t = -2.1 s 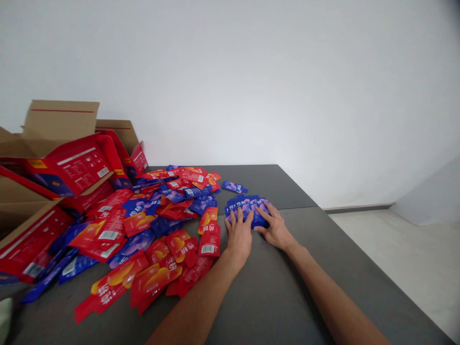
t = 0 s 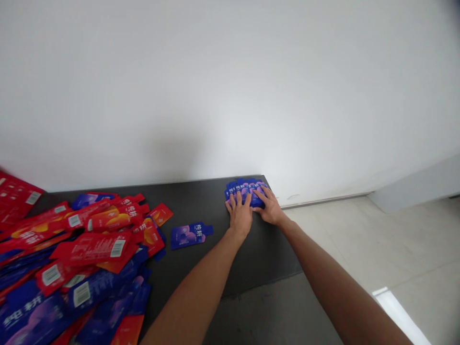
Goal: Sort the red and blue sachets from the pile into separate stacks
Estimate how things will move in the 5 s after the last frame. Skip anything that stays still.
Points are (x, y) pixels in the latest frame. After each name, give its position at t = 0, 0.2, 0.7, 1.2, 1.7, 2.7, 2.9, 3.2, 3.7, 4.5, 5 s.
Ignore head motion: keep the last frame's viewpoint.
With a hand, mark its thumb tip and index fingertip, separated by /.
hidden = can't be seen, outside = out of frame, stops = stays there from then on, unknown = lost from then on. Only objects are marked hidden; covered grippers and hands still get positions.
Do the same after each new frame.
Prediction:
blue sachet: (190, 235) (190, 235) (190, 235) (190, 235) (196, 234) outside outside outside outside outside outside
left hand: (250, 207)/(249, 193) (250, 205)/(249, 191) (242, 209)/(247, 189) (228, 224)/(233, 200) (197, 252)/(196, 231) outside outside outside outside outside outside
right hand: (253, 208)/(256, 191) (252, 204)/(255, 188) (253, 206)/(254, 186) (239, 219)/(237, 196) (206, 257)/(204, 229) outside/(162, 341) outside outside outside outside outside

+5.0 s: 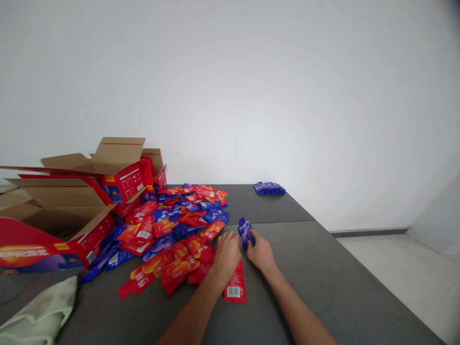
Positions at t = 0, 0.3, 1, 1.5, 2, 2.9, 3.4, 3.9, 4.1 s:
blue sachet: (246, 233) (251, 233) (240, 226) (214, 231) stops
red sachet: (213, 230) (215, 227) (222, 223) (229, 230) (228, 238) (229, 258) (229, 242) (230, 237) (227, 237)
left hand: (235, 245)/(240, 241) (216, 239)/(218, 229) (214, 231)/(217, 223) (214, 231)/(222, 229) (216, 230)/(217, 229) (226, 236)/(226, 243) (229, 238)/(226, 233) (233, 247)/(229, 241) (231, 244)/(228, 239)
right hand: (250, 242)/(250, 230) (256, 244)/(257, 236) (247, 237)/(242, 234) (240, 230)/(234, 229) (234, 241)/(238, 240) (232, 241)/(232, 247) (235, 239)/(233, 247) (232, 244)/(234, 255) (230, 248)/(235, 260)

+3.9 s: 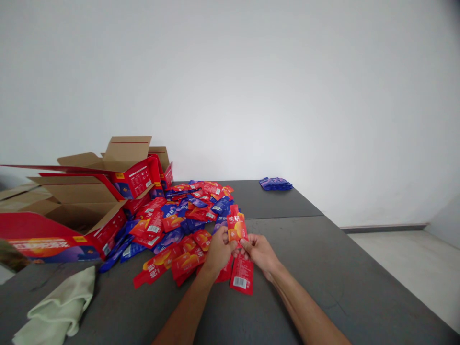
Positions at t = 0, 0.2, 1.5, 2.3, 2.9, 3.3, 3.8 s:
red sachet: (236, 231) (234, 232) (256, 224) (265, 224) (266, 223) stops
red sachet: (242, 273) (242, 273) (245, 269) (240, 252) (237, 240) (236, 237) (234, 250)
left hand: (240, 241)/(236, 235) (239, 238)/(235, 233) (246, 267)/(249, 254) (240, 250)/(242, 242) (236, 246)/(237, 248) (226, 239)/(231, 239) (231, 232)/(232, 238)
right hand: (239, 238)/(241, 249) (237, 242)/(243, 254) (264, 226)/(261, 224) (269, 243)/(261, 225) (267, 242)/(257, 226) (247, 231)/(247, 226) (238, 238)/(238, 243)

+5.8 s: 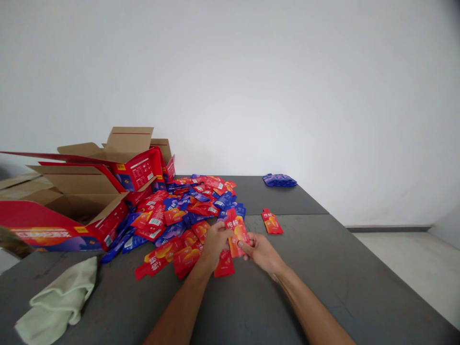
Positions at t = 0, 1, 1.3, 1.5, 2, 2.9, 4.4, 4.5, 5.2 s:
red sachet: (236, 235) (265, 220) (266, 221) (267, 220) (268, 217) (264, 219) stops
red sachet: hidden hidden hidden hidden hidden hidden (233, 233) (235, 234) (233, 247)
left hand: (235, 228)/(234, 227) (242, 236)/(238, 226) (240, 238)/(241, 228) (239, 238)/(241, 229) (239, 239)/(242, 230) (210, 238)/(211, 230) (222, 235)/(221, 234) (223, 234)/(221, 231) (227, 231)/(226, 233)
right hand: (237, 243)/(237, 244) (263, 232)/(264, 223) (263, 234)/(263, 226) (265, 232)/(265, 225) (260, 228)/(259, 218) (224, 237)/(216, 223) (245, 229)/(242, 233) (246, 228)/(244, 235) (236, 235)/(232, 241)

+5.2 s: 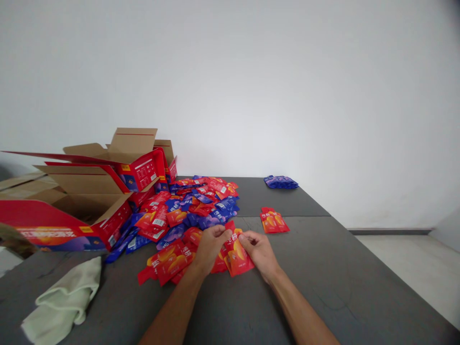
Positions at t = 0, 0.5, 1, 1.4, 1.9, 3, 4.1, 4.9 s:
red sachet: (238, 248) (233, 264) (239, 254) (242, 250) (233, 229) (259, 217) (262, 218) (262, 221)
red sachet: (233, 265) (233, 265) (233, 265) (233, 265) (233, 265) (233, 265) (238, 257) (237, 244)
left hand: (232, 232)/(230, 234) (232, 234)/(230, 241) (236, 240)/(235, 244) (237, 241)/(237, 246) (230, 233)/(228, 238) (233, 234)/(233, 232) (231, 258)/(233, 240) (231, 240)/(225, 225)
right hand: (240, 236)/(237, 242) (236, 237)/(238, 245) (248, 230)/(249, 241) (252, 227)/(252, 238) (234, 242)/(239, 233) (257, 226)/(262, 219) (259, 228)/(261, 222) (235, 241)/(236, 229)

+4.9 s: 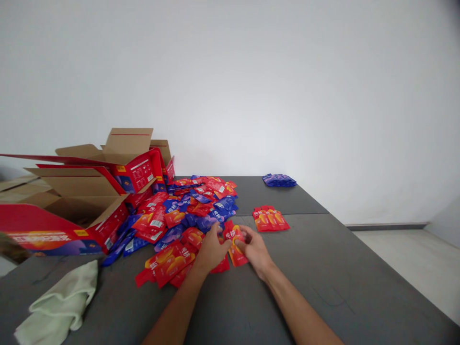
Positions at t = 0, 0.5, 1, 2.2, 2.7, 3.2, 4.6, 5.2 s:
red sachet: (236, 244) (231, 263) (230, 255) (224, 247) (224, 248) (230, 229) (256, 218) (255, 220)
left hand: (230, 240)/(223, 224) (229, 235)/(229, 237) (227, 229)/(227, 235) (221, 225)/(221, 226) (221, 224)/(219, 221) (227, 236)/(225, 231) (227, 236)/(229, 231) (218, 253)/(216, 237)
right hand: (234, 241)/(234, 228) (234, 235)/(230, 241) (230, 241)/(234, 249) (221, 266)/(223, 263) (221, 261)/(223, 259) (228, 248)/(235, 225) (255, 230)/(257, 220) (228, 249)/(225, 244)

